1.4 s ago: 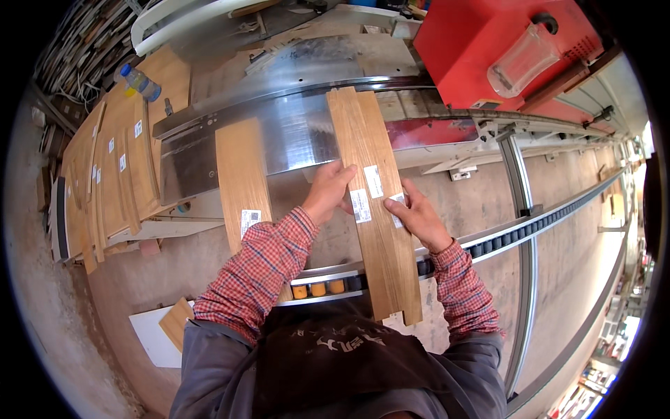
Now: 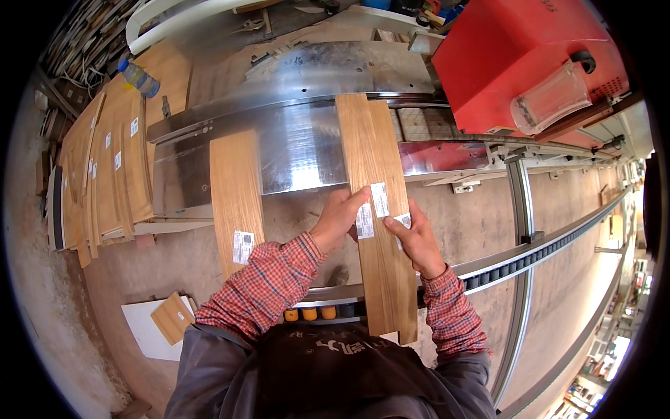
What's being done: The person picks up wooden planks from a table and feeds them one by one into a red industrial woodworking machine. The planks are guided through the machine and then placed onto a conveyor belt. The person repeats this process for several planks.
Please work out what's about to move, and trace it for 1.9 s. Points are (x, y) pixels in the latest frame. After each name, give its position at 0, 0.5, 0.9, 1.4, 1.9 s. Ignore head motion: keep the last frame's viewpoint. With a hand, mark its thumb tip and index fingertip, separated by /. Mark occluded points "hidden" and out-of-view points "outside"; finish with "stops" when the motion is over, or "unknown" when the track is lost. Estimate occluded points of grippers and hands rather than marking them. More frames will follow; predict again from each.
right hand: (387, 219)/(389, 200) (388, 207)/(388, 191) (387, 203)/(386, 192) (388, 198)/(389, 188) (379, 203)/(390, 188)

